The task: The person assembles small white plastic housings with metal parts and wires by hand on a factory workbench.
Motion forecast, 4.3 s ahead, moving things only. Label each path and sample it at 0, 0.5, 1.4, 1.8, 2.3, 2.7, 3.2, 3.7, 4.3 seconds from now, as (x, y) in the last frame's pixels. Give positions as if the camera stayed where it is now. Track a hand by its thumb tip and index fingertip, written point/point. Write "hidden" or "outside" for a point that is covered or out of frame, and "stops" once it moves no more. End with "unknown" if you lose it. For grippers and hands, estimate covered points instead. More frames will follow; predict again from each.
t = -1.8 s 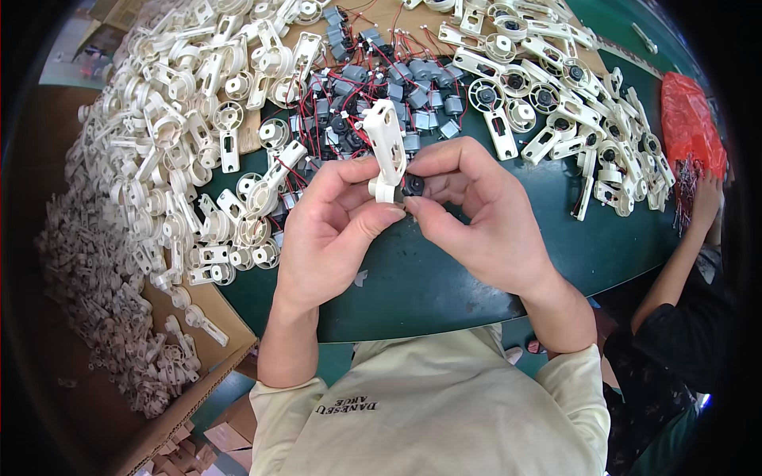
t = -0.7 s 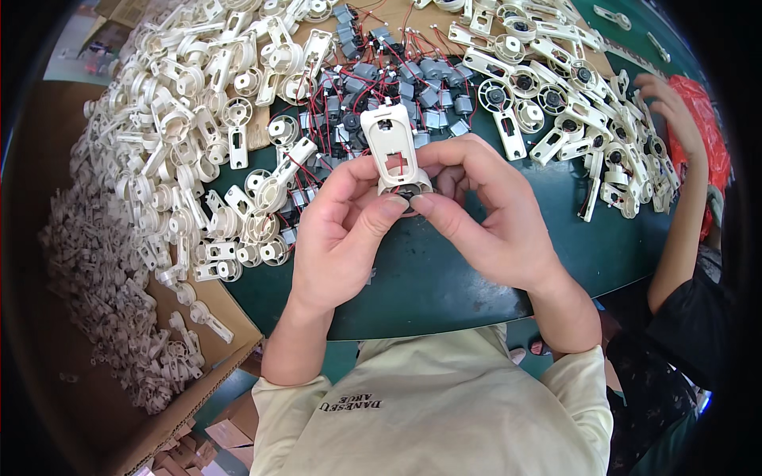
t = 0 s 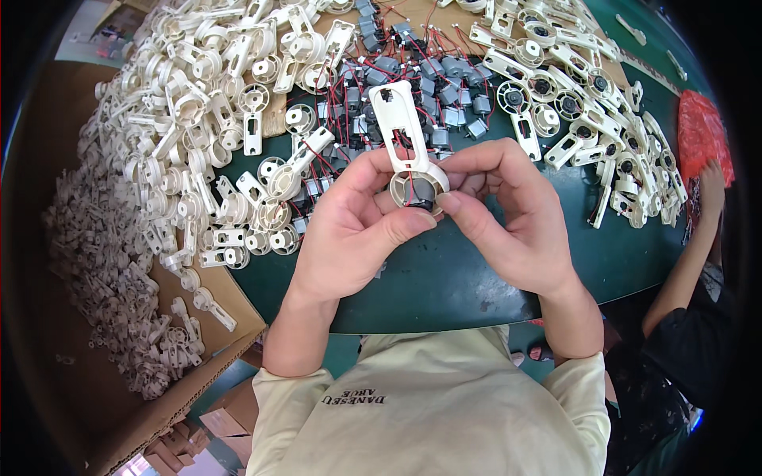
white plastic fan housing: (406, 148) (403, 148) (406, 144) (421, 155) (408, 155) (562, 50) hidden hidden hidden
small motor with wires: (418, 195) (417, 191) (429, 180) (439, 186) (433, 181) (562, 82) hidden hidden hidden
white plastic fan housing: (300, 163) (300, 163) (300, 163) (300, 163) (300, 163) (286, 150) (274, 139) (324, 137) (349, 138)
small motor with wires: hidden hidden hidden hidden hidden hidden hidden (486, 172) (429, 225)
left hand: (420, 206)/(421, 159) (421, 212)/(407, 154) (428, 200)/(417, 149) (435, 203)/(420, 172) (440, 202)/(417, 169) (360, 158)/(335, 107) (275, 165)/(255, 148) (345, 174)/(342, 131) (326, 161)/(360, 125)
right hand: (449, 198)/(448, 169) (445, 201)/(440, 165) (448, 184)/(442, 153) (439, 181)/(436, 155) (434, 191)/(435, 157) (567, 93)/(572, 78) (452, 165)/(464, 146) (480, 203)/(470, 139) (438, 241)/(420, 214)

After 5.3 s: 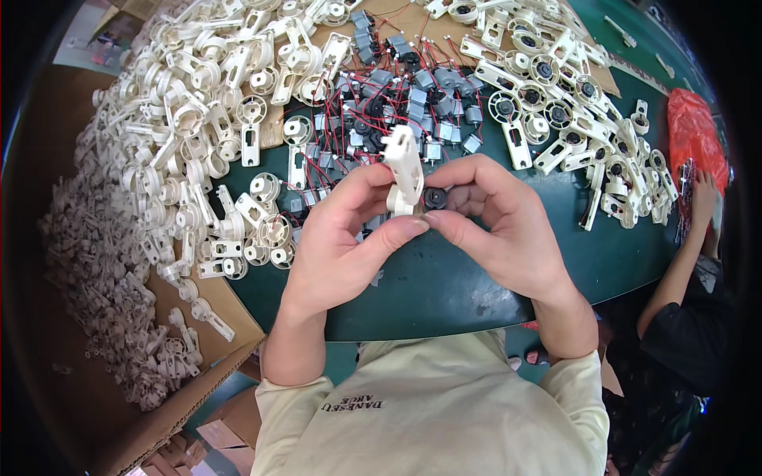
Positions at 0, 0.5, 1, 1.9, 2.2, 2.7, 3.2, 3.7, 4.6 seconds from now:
white plastic fan housing: (404, 173) (403, 159) (381, 170) (402, 151) (406, 164) (417, 172) (404, 160) (402, 177) hidden
small motor with wires: (435, 198) (430, 193) (402, 200) (419, 187) (431, 189) (437, 194) (425, 192) (419, 203) hidden
left hand: (416, 223)/(408, 179) (414, 214)/(406, 164) (405, 205)/(402, 157) (416, 208)/(405, 159) (429, 210)/(414, 172) (432, 210)/(417, 180) (415, 209)/(405, 168) (426, 213)/(397, 194) (265, 155)/(242, 160)
right hand: (433, 219)/(431, 191) (433, 212)/(435, 179) (437, 204)/(425, 166) (438, 191)/(434, 159) (436, 190)/(431, 164) (434, 191)/(431, 168) (434, 194)/(428, 166) (422, 204)/(418, 174) (451, 178)/(462, 162)

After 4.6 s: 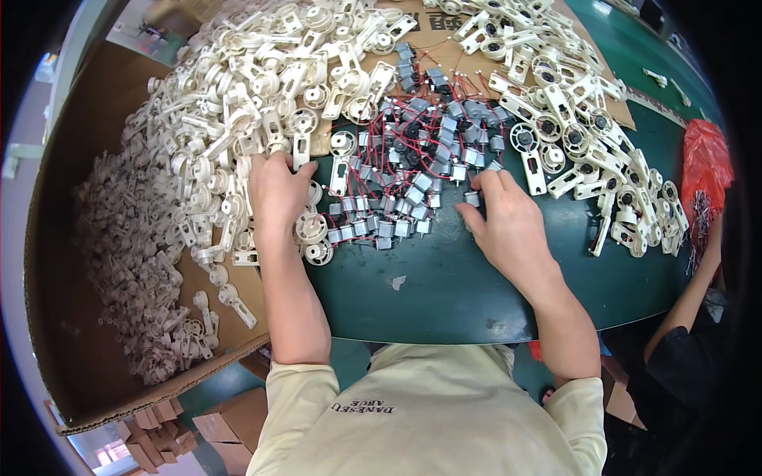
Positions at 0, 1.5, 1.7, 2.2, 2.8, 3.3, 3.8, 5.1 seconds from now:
white plastic fan housing: (275, 136) (391, 163) (398, 161) (429, 151) (440, 163) (450, 150) (428, 153) (465, 172)
small motor with wires: (473, 198) (461, 217) (455, 210) (471, 212) (462, 194) (469, 187) (447, 187) (470, 199)
left hand: (308, 165)/(286, 166) (389, 170)/(392, 148) (400, 179)/(407, 159) (422, 171)/(415, 165) (450, 192)/(434, 157) (454, 192)/(451, 171) (448, 194)/(449, 161) (466, 209)/(455, 188)
right hand: (472, 200)/(482, 185) (448, 227)/(455, 199) (451, 221)/(454, 188) (468, 217)/(469, 186) (461, 210)/(463, 181) (463, 201)/(476, 179) (459, 206)/(464, 169) (464, 189)/(464, 173)

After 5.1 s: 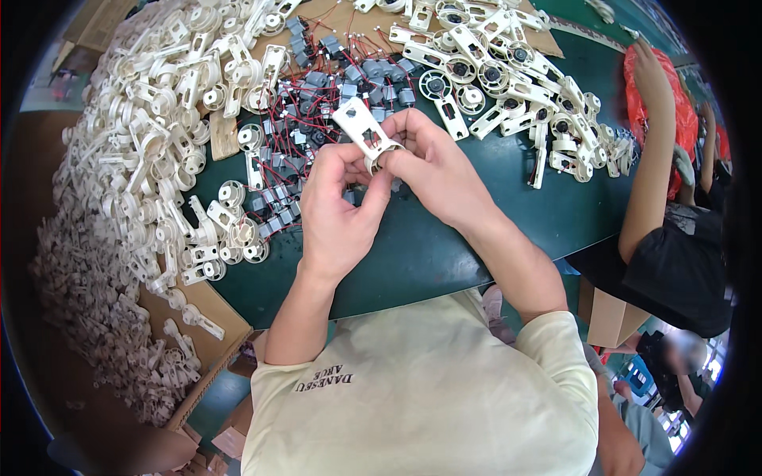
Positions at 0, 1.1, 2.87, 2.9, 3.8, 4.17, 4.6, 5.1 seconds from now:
white plastic fan housing: (252, 155) (247, 146) (294, 134) (293, 134) (320, 146) (365, 131) (352, 127) (346, 120)
small motor with wires: hidden hidden (364, 184) (364, 184) (370, 170) (376, 165) (379, 145) (370, 150)
left hand: (386, 172)/(370, 153) (246, 134)/(227, 137) (330, 177)/(234, 98) (331, 177)/(238, 98) (363, 205)/(323, 128) (364, 195)/(352, 143) (363, 177)/(353, 137) (356, 171)/(352, 132)
right hand: (378, 152)/(377, 135) (470, 74)/(481, 52) (364, 205)/(369, 184) (364, 205)/(369, 185) (380, 181)/(363, 155) (373, 177)/(371, 147) (383, 164)/(380, 138) (375, 166)/(376, 136)

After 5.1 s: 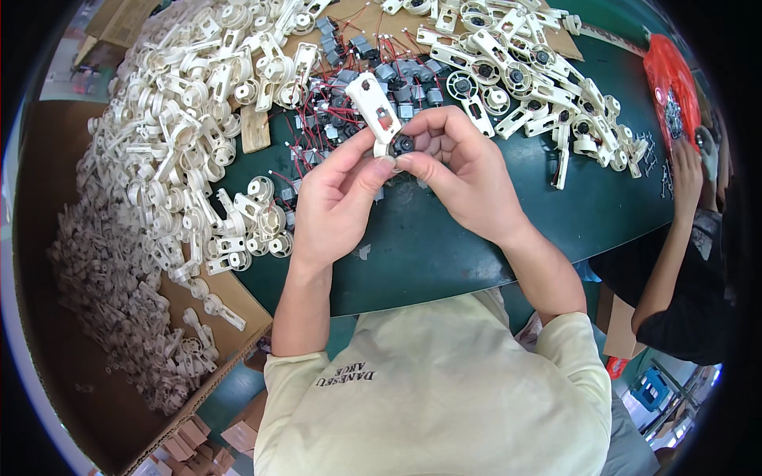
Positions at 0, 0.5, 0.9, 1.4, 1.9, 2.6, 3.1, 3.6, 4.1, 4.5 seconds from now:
white plastic fan housing: (377, 117) (352, 122) (354, 127) (375, 121) (388, 124) hidden hidden hidden hidden hidden
small motor with wires: (401, 145) (369, 151) (369, 153) (392, 147) (406, 148) hidden hidden hidden hidden hidden
white plastic fan housing: (258, 213) (258, 213) (258, 213) (258, 213) (258, 213) (258, 217) (234, 123) (277, 111) (328, 115) (309, 125)
small motor with wires: hidden hidden hidden hidden hidden hidden (383, 129) (383, 137) (408, 159) (399, 196)
left hand: (388, 164)/(384, 127) (378, 159)/(370, 124) (375, 153)/(377, 129) (390, 162)/(385, 132) (403, 167)/(393, 130) (289, 228)/(256, 205) (245, 148)/(230, 109) (288, 133)/(298, 107) (338, 136)/(345, 109) (352, 149)/(346, 124)
right hand: (406, 160)/(408, 132) (413, 150)/(401, 126) (401, 160)/(392, 138) (407, 141)/(403, 136) (405, 145)/(403, 130) (404, 140)/(399, 115) (386, 143)/(384, 113) (392, 152)/(382, 124) (412, 169)/(396, 148) (405, 203)/(389, 183)

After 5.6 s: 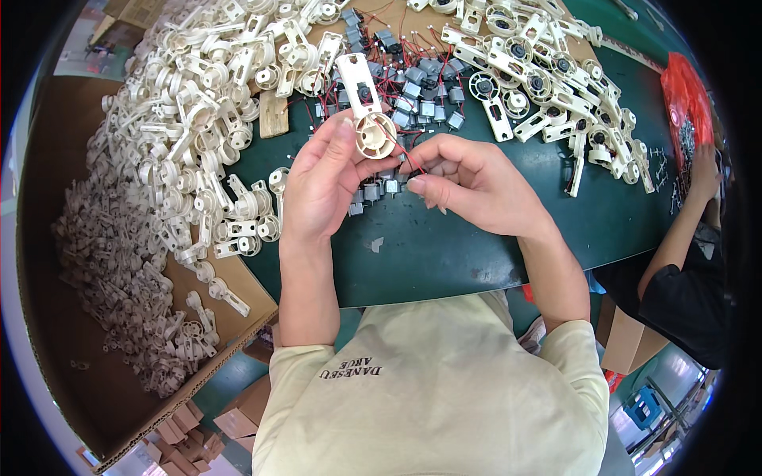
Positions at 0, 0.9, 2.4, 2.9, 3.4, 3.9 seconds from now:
white plastic fan housing: (366, 106) (401, 119) (380, 120) (401, 112) (418, 118) (411, 113)
small motor with wires: hidden (421, 153) (401, 147) (416, 139) (423, 146) (417, 145)
left hand: (338, 121)/(373, 109) (404, 156)/(398, 120) (397, 143)/(406, 122) (419, 152)/(410, 116) (423, 159)/(417, 125) (421, 155)/(410, 137)

